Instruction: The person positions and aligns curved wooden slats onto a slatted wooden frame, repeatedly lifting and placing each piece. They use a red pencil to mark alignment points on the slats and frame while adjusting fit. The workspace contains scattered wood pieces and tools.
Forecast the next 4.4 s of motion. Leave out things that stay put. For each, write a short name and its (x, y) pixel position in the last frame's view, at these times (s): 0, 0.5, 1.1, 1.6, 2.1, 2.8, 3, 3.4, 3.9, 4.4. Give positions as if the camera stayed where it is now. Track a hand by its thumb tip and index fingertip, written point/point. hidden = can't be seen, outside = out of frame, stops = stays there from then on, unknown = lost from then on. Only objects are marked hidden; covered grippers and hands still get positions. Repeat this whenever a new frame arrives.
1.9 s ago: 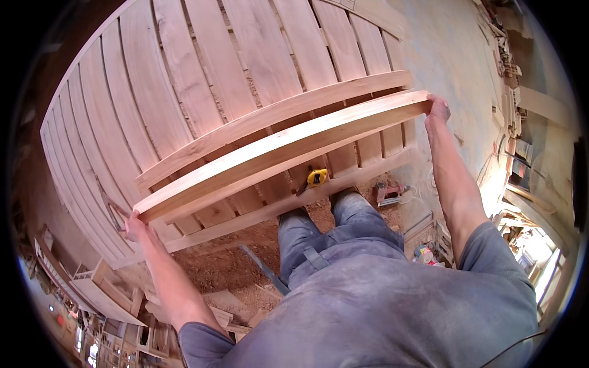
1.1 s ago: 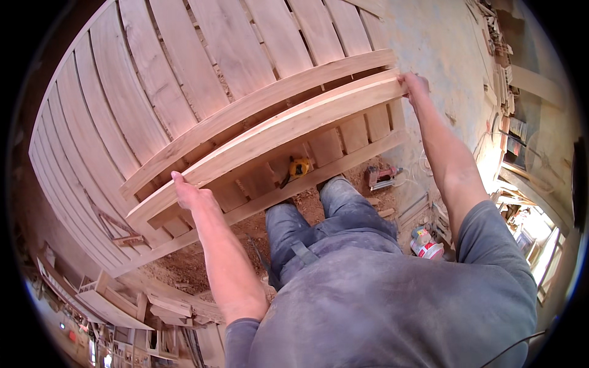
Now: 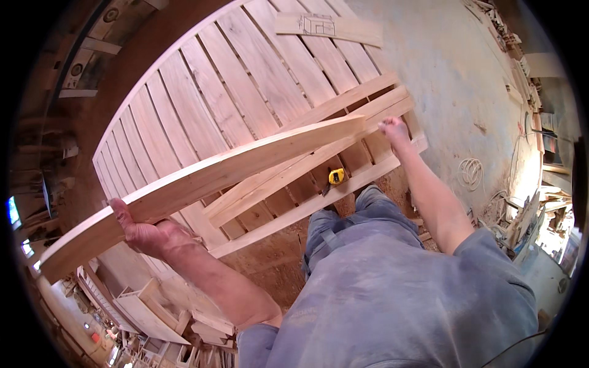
long pale wooden slat: (198, 182) (219, 105) (424, 51) (540, 75) (523, 138) (497, 97) (491, 90) (435, 54) (191, 199) (203, 217)
red pencil: hidden (361, 126) (405, 123) (428, 142) (484, 101) (486, 75) (479, 69) (450, 111) (351, 141) (340, 160)
left hand: (111, 205)/(111, 207) (44, 220)/(41, 225) unknown
right hand: (377, 124)/(379, 122) (357, 134)/(358, 122) (391, 142)/(389, 115) (411, 147)/(421, 110) (493, 166)/(472, 102) (489, 121)/(490, 93) (486, 119)/(476, 76) (439, 125)/(424, 81) (341, 155)/(340, 135) (334, 173)/(332, 158)

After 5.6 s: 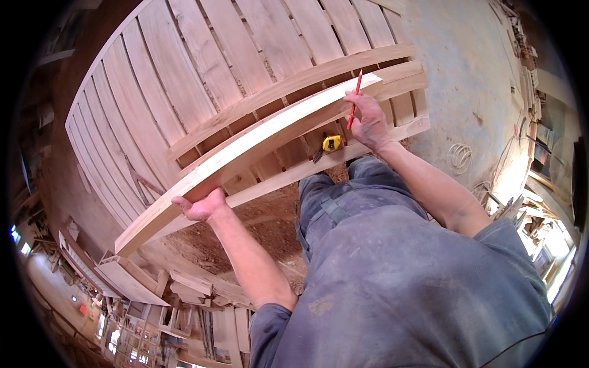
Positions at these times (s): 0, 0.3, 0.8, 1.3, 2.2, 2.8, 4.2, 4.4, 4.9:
long pale wooden slat: (241, 152) (245, 144) (249, 136) (259, 132) (132, 163) (292, 56) (263, 79) (271, 78) (278, 79)
long pale wooden slat: (281, 89) (281, 89) (281, 89) (281, 89) (281, 89) (281, 89) (281, 89) (281, 89) (285, 102)
red pencil: (354, 100) (350, 95) (390, 94) (384, 93) (387, 133) (410, 146) (355, 38) (410, 43) (409, 44)
left hand: (170, 199)/(177, 177) (166, 192)/(176, 173) (157, 189)/(162, 169) (145, 189)/(157, 181) (28, 172)/(43, 167) (288, 74)/(277, 43) (244, 105)/(245, 80) (217, 131)/(205, 108) (158, 173)/(154, 169)
right hand: (352, 115)/(345, 98) (352, 110)/(343, 93) (377, 101)/(385, 86) (381, 101)/(386, 88) (380, 136)/(381, 132) (403, 147)/(404, 144) (353, 46)/(347, 35) (402, 47)/(404, 37) (408, 44)/(412, 40)

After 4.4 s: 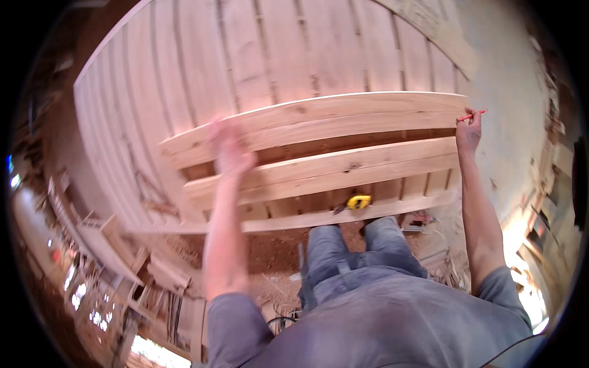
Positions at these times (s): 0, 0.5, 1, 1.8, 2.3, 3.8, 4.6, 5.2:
long pale wooden slat: (318, 109) (323, 109) (340, 107) (339, 103) (349, 106) (355, 102) (366, 93) (407, 102)
long pale wooden slat: (318, 128) (318, 132) (334, 131) (329, 129) (337, 129) (337, 119) (339, 110) (359, 119)
red pencil: (470, 116) (467, 113) (478, 123) (471, 118) (468, 123) (462, 167) (461, 115) (463, 120)
left hand: (239, 149)/(231, 120) (161, 166)/(158, 159) (163, 154)/(158, 152) (167, 148)/(151, 151) (316, 137)/(320, 96) (314, 136)/(321, 93) (344, 137)/(351, 81) (359, 137)/(364, 86)
right hand: (461, 118)/(467, 107) (466, 113)/(471, 110) (470, 120)/(475, 115) (465, 114)/(471, 112) (457, 115)/(460, 115) (458, 160)/(458, 155) (456, 122)/(463, 109) (458, 124)/(466, 114)

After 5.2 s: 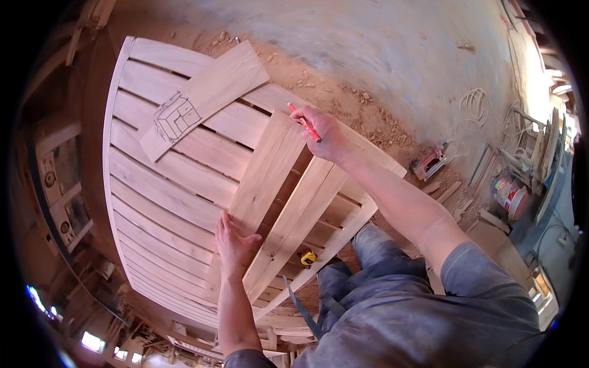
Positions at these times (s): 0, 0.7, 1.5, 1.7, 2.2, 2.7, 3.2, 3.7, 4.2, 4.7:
long pale wooden slat: (241, 202) (236, 215) (221, 254) (222, 249) (218, 235) (214, 235) (220, 240) (221, 257) (234, 220) (225, 215)
long pale wooden slat: (256, 210) (249, 224) (236, 252) (238, 241) (237, 217) (233, 217) (239, 226) (233, 259) (243, 241) (255, 226)
red pencil: (305, 123) (325, 89) (221, 249) (211, 247) (207, 241) (208, 242) (209, 241) (221, 256) (350, 245) (332, 228)
left hand: (256, 238)/(223, 212) (264, 225)/(230, 198) (232, 297)/(220, 301) (235, 294)/(226, 297) (234, 295)/(225, 296) (234, 296)/(224, 298) (235, 294)/(225, 296) (230, 285)/(212, 287) (241, 241)/(222, 225) (236, 288)/(197, 280)
right hand: (305, 132)/(297, 118) (317, 97)/(308, 83) (241, 251)/(213, 252) (235, 249)/(209, 251) (236, 245)/(210, 243) (235, 246)/(210, 243) (237, 244)/(211, 245) (241, 259)/(213, 258) (357, 258)/(347, 238) (336, 238)/(332, 217)

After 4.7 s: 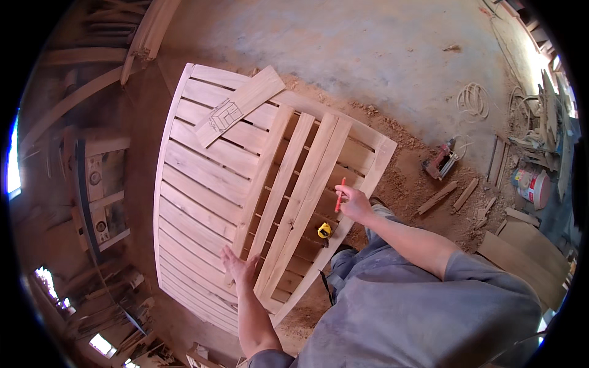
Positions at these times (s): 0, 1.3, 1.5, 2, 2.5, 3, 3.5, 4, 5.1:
long pale wooden slat: (256, 189) (247, 210) (229, 229) (201, 202) (220, 294) (313, 282) (336, 269) (326, 264) (298, 262)
long pale wooden slat: (278, 191) (277, 209) (254, 233) (215, 311) outside (325, 314) (342, 298) (330, 291) (299, 286)
red pencil: (341, 195) (330, 203) (285, 237) hidden hidden hidden hidden hidden hidden
left hand: (257, 256)/(224, 245) (265, 250)/(239, 236) (257, 267)/(224, 261) (226, 295)/(187, 321) (243, 360)/outside (310, 340)/(325, 340) (324, 321)/(342, 319) (309, 315)/(329, 314) (270, 313)/(289, 311)
right hand: (345, 203)/(340, 187) (334, 221)/(325, 198) (288, 252)/(266, 213) outside/(134, 338) (275, 175)/(268, 156) (281, 183)/(277, 166) (278, 174)/(276, 160) (258, 175)/(260, 163) (275, 163)/(278, 162)

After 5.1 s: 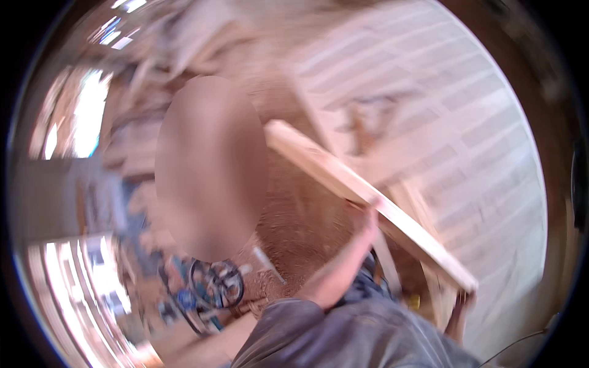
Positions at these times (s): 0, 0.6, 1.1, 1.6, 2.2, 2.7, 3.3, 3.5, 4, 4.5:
long pale wooden slat: (373, 198) (433, 231) (436, 229) (432, 234) stops
long pale wooden slat: (365, 212) (428, 248) (419, 235) (430, 245) (427, 256) (423, 262) stops
left hand: (381, 200)/(352, 198) (462, 236)/(435, 225) (439, 211)/(420, 189) (409, 145)/(404, 127) (402, 149)/(392, 125) (390, 149)/(385, 140) (387, 160)/(386, 161) (384, 159)/(384, 159) (384, 147)/(377, 136) (410, 127)/(404, 123)
right hand: (474, 290)/(470, 285) (472, 325)/(469, 326) (470, 324)/(468, 325) (469, 329)/(469, 329) (466, 328)/(466, 329) (463, 331)/(466, 333) (460, 335)/(460, 335) (459, 335)/(459, 336) (459, 335)/(459, 336) (473, 327)/(473, 330)

